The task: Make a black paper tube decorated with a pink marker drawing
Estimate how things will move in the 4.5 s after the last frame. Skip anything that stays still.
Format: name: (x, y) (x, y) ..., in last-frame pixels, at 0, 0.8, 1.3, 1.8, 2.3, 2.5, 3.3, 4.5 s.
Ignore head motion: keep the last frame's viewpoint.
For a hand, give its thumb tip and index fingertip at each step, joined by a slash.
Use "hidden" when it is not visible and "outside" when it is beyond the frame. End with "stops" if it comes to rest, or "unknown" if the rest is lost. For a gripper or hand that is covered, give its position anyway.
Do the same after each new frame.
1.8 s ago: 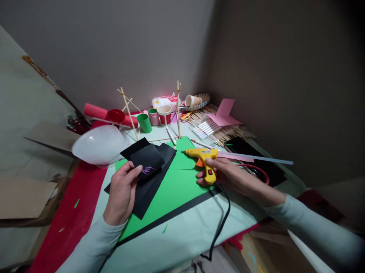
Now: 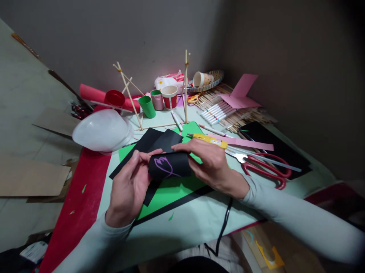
black paper with pink drawing: (169, 165) (169, 167) (171, 167) (168, 170) (167, 169) (167, 168) (169, 175) (168, 159)
left hand: (143, 147)/(150, 159) (152, 162)/(157, 166) (158, 166)/(161, 168) (155, 167)/(164, 156) (155, 169)/(160, 168) (156, 172)/(158, 174) (132, 154)/(154, 165) (159, 159)/(151, 145)
right hand: (185, 154)/(173, 153) (174, 160)/(174, 153) (174, 161)/(173, 149) (173, 159)/(167, 163) (177, 163)/(173, 171) (173, 165)/(182, 176) (170, 174)/(182, 193) (184, 154)/(181, 141)

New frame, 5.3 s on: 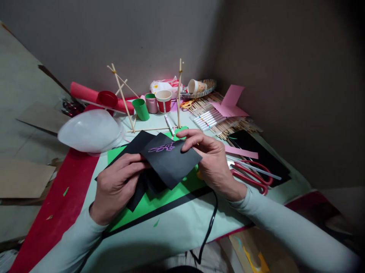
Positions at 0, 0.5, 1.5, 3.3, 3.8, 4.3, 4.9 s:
black paper with pink drawing: (170, 159) (149, 156) (138, 176) (141, 173) (138, 176) (130, 173) (126, 169)
red-handled scissors: (245, 170) (245, 170) (245, 170) (244, 172) hidden hidden (182, 165)
left hand: (144, 168)/(157, 169) (138, 174)/(142, 161) (148, 169)/(146, 150) (149, 163)/(154, 147) (145, 168)/(150, 148) (136, 161)/(143, 143) (129, 162)/(138, 138)
right hand: (181, 147)/(184, 153) (177, 152)/(184, 161) (198, 146)/(194, 147) (252, 178)/(242, 164) unknown

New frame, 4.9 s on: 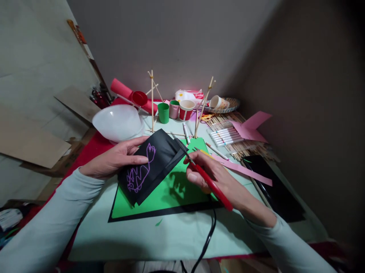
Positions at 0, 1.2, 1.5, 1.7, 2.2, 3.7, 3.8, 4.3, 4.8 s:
black paper with pink drawing: (146, 165) (116, 119) (139, 131) (160, 159) (161, 173) (178, 176) (179, 176) (177, 173) (178, 161)
red-handled scissors: (202, 174) (167, 188) (164, 186) (171, 191) stops
left hand: (152, 159)/(161, 140) (120, 124)/(116, 114) (132, 135)/(140, 133) (143, 150)/(165, 151) (141, 134)/(142, 126) (169, 175)/(182, 174) (168, 178)/(184, 176) (162, 172)/(179, 171) (174, 170)/(171, 163)
right hand: (181, 173)/(189, 167) (173, 198)/(173, 191) (168, 194)/(167, 185) (179, 175)/(180, 148) (190, 192)/(176, 186) (188, 169)/(187, 163) (189, 169)/(187, 161) (191, 165)/(190, 158) (194, 169)/(203, 161)

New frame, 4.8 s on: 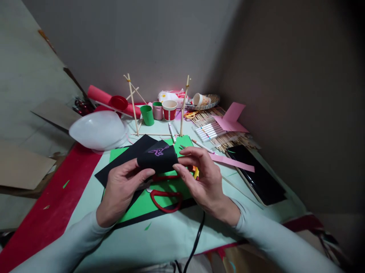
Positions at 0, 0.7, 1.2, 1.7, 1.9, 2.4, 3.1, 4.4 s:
black paper with pink drawing: (158, 159) (159, 158) (161, 161) (160, 160) (159, 160) (153, 161) (114, 132) (108, 129)
left hand: (155, 169)/(153, 163) (144, 169)/(150, 173) (149, 172)/(150, 179) (149, 168)/(145, 183) (148, 166)/(143, 178) (144, 161)/(140, 167) (107, 136)/(104, 142) (104, 135)/(99, 141)
right hand: (175, 165)/(180, 156) (176, 165)/(177, 167) (175, 160)/(177, 156) (170, 163)/(173, 160) (169, 165)/(171, 164) (167, 164)/(168, 170) (160, 104)/(160, 104) (157, 118)/(160, 119)

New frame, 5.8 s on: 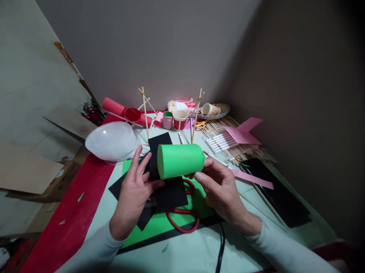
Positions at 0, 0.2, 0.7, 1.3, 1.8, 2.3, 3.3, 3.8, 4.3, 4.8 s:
black paper with pink drawing: (167, 186) (169, 190) (173, 196) (179, 198) (179, 213) (180, 217) (161, 193) (177, 182) (177, 179) (179, 178)
green paper cup: (181, 161) (179, 165) (178, 166) (180, 165) (171, 173) (170, 177) (149, 159) (172, 169) hidden hidden
left hand: (166, 178)/(139, 145) (170, 184)/(139, 143) (174, 190)/(159, 155) (179, 197)/(169, 172) (172, 196)/(149, 150) (172, 195)/(155, 160) (152, 171)/(137, 148) (167, 193)/(161, 161) (164, 197)/(176, 175) (162, 191)/(181, 174)
right hand: (195, 173)/(196, 171) (192, 177)/(195, 177) (194, 176)/(196, 176) (195, 176)/(198, 178) (186, 183)/(191, 181) (186, 185)/(190, 183) (183, 204)/(173, 204) (191, 181)/(199, 189) (194, 176)/(202, 182) (194, 175)/(203, 179)

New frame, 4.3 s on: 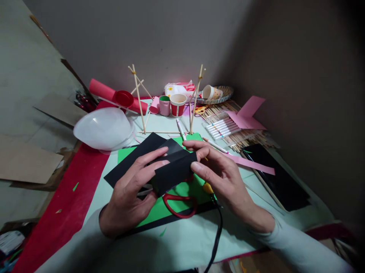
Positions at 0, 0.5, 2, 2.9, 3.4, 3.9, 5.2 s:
black paper with pink drawing: (173, 167) (174, 166) (173, 168) (175, 162) (176, 174) (163, 184) (151, 169)
green paper cup: hidden hidden hidden (193, 155) (189, 162) (177, 165) (163, 159)
left hand: (160, 186)/(171, 162) (158, 180)/(176, 162) (165, 186)/(169, 172) (161, 165)/(152, 153) (167, 195)/(158, 139) (172, 211)/(172, 152) (164, 180)/(157, 143)
right hand: (191, 163)/(200, 170) (191, 163)/(201, 166) (191, 167)/(200, 161) (186, 177)/(187, 174) (188, 186)/(177, 181) (183, 197)/(160, 196) (163, 185)/(165, 172)

